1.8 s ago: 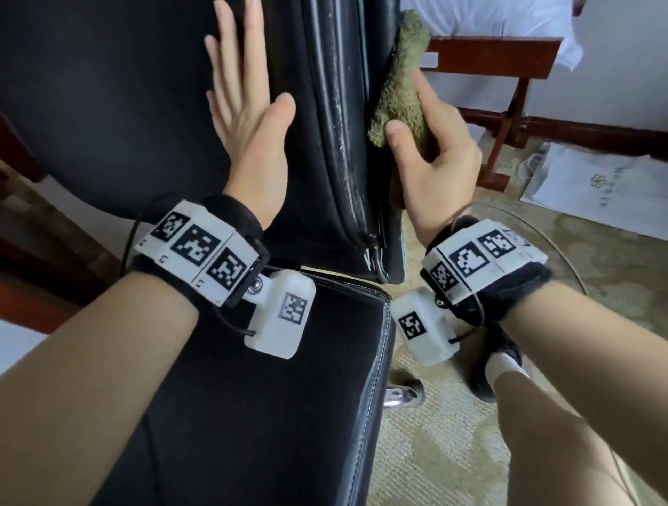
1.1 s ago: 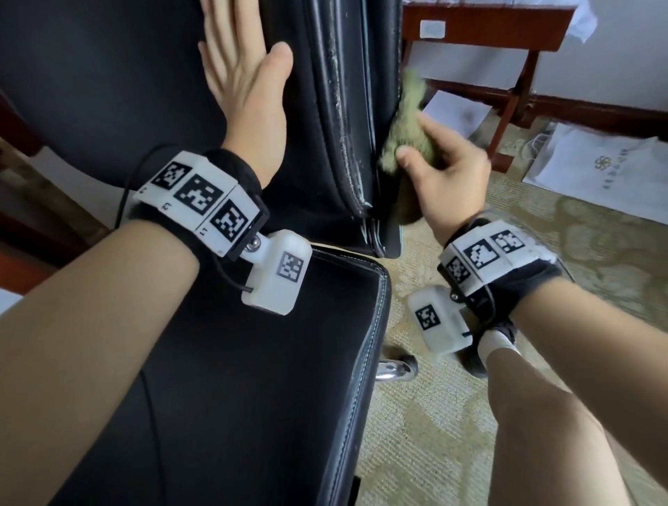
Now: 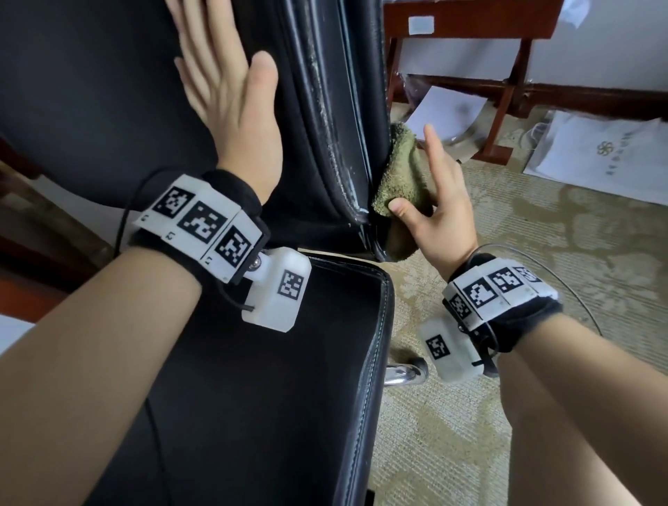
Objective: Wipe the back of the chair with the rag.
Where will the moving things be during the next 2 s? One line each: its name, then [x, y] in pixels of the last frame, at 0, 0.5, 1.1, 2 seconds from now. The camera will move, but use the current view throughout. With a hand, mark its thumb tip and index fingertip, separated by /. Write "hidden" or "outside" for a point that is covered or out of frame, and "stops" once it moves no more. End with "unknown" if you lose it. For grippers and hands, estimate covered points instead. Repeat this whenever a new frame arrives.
olive green rag: [401, 186] [387, 195] [398, 234] [387, 242]
right hand: [390, 203]/[426, 132] [382, 172]/[401, 119] [389, 218]/[423, 208] [385, 218]/[403, 192]

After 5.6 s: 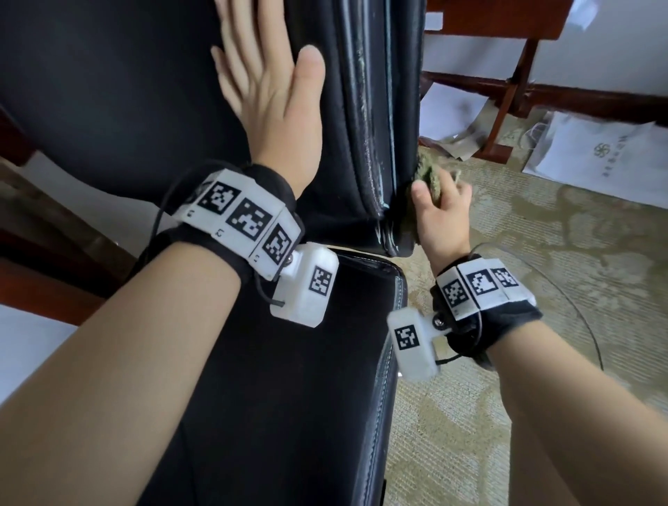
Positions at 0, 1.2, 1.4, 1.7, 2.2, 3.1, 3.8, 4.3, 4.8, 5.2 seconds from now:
olive green rag: [424, 183] [419, 176] [421, 191] [424, 212] [424, 142] outside outside outside outside outside
left hand: [295, 49]/outside [305, 57]/outside [303, 55]/outside [311, 47]/outside [308, 63]/outside outside outside outside outside outside
right hand: [418, 180]/[424, 165] [406, 168]/[427, 156] [402, 195]/[428, 163] [397, 207]/[438, 184] [400, 153]/[448, 109] outside outside outside outside outside

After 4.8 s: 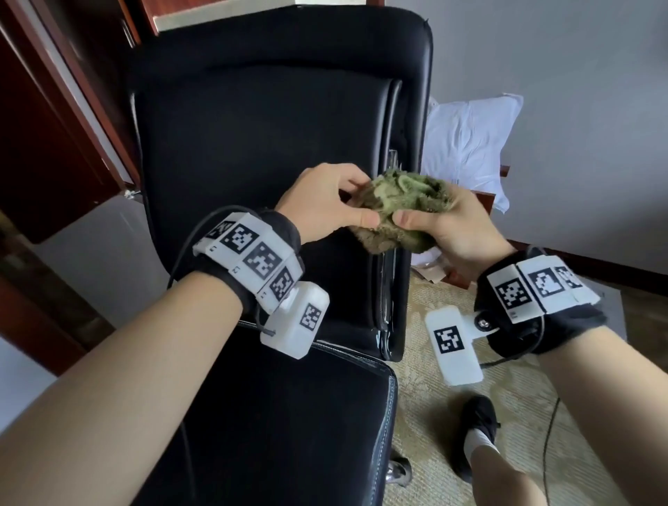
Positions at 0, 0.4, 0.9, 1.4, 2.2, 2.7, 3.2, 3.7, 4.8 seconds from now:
olive green rag: [400, 209] [407, 164] [405, 162] [406, 170] [418, 187] [413, 176] [415, 217] [409, 206] [200, 255]
left hand: [382, 214]/[375, 192] [340, 175]/[340, 146] [348, 191]/[342, 143] [346, 193]/[342, 145] [343, 193]/[339, 144] [343, 190]/[340, 143] [343, 195]/[340, 145] [380, 154]/[385, 193] [189, 205]/[208, 205]
right hand: [389, 215]/[388, 186] [408, 193]/[406, 169] [386, 180]/[398, 149] [388, 184]/[404, 156] [407, 203]/[410, 181] [406, 195]/[398, 169] [409, 227]/[400, 208] [395, 204]/[401, 159] [208, 277]/[237, 133]

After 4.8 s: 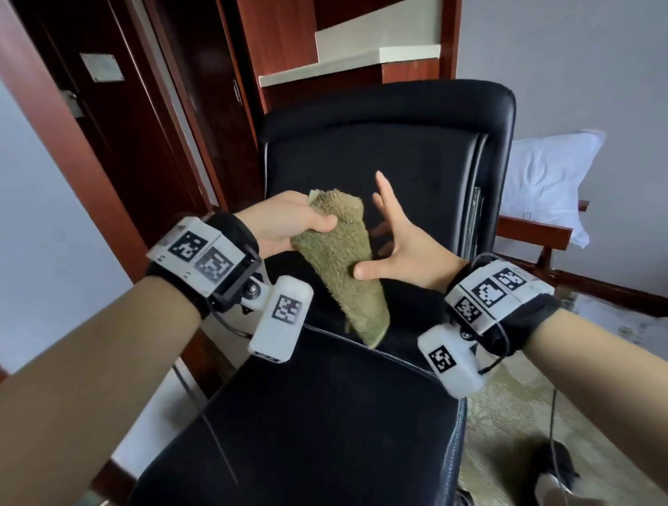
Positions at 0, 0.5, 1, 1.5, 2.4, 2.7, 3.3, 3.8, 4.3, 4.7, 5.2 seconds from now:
olive green rag: [342, 259] [306, 254] [316, 238] [352, 255] [500, 219] [496, 219] [490, 243] [492, 217] [491, 282] [489, 236] [498, 229]
left hand: [340, 224]/[350, 225] [310, 204]/[314, 204] [304, 214]/[320, 219] [350, 226]/[346, 225] [443, 207]/[448, 171] stops
right hand: [350, 274]/[374, 177] [319, 305]/[311, 284] [351, 250]/[334, 236] [359, 233]/[355, 227] [500, 212]/[510, 188] [490, 221]/[494, 203] [484, 247]/[480, 226] [483, 218]/[482, 198] [488, 288]/[482, 259] [503, 241]/[487, 206] [482, 247]/[487, 218]

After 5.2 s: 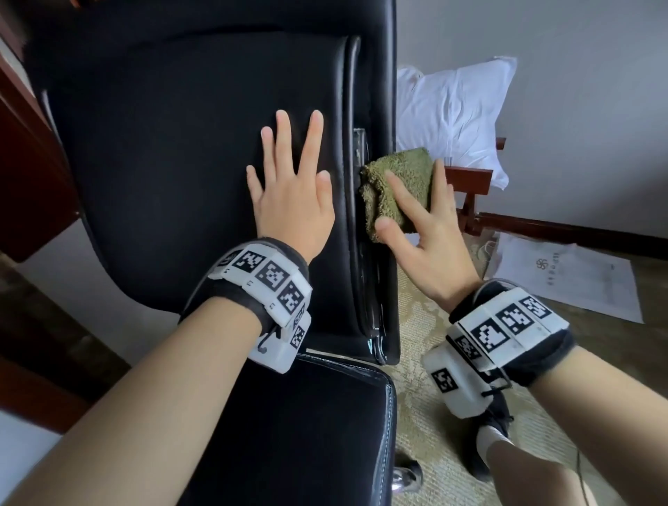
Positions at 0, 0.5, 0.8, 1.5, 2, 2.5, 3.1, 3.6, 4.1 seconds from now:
olive green rag: [397, 190] [393, 188] [399, 145] [392, 197] [382, 163] [381, 159] [385, 186] [380, 164] [384, 178]
right hand: [375, 221]/[382, 174] [372, 202]/[381, 174] [386, 180]/[383, 156] [397, 239]/[379, 203] [377, 204]/[369, 145] [381, 170]/[368, 135] [392, 187]/[383, 144] [376, 173]/[378, 134] [380, 178]/[373, 145]

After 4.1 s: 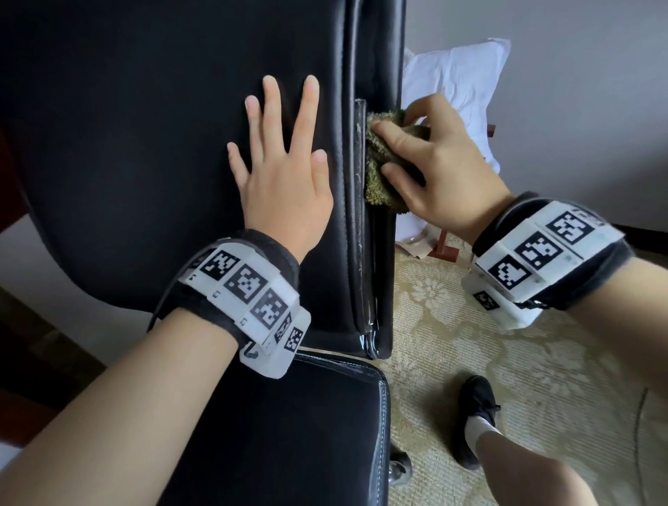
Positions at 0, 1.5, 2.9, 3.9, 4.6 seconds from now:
olive green rag: [389, 161] [390, 211] [389, 247] [387, 149] [389, 144]
left hand: [309, 149]/[303, 72] [324, 187]/[303, 114] [318, 223]/[291, 168] [316, 109]/[277, 36] [322, 103]/[282, 42]
right hand: [386, 161]/[376, 122] [383, 222]/[375, 181] [391, 252]/[378, 219] [389, 147]/[373, 106] [393, 141]/[375, 100]

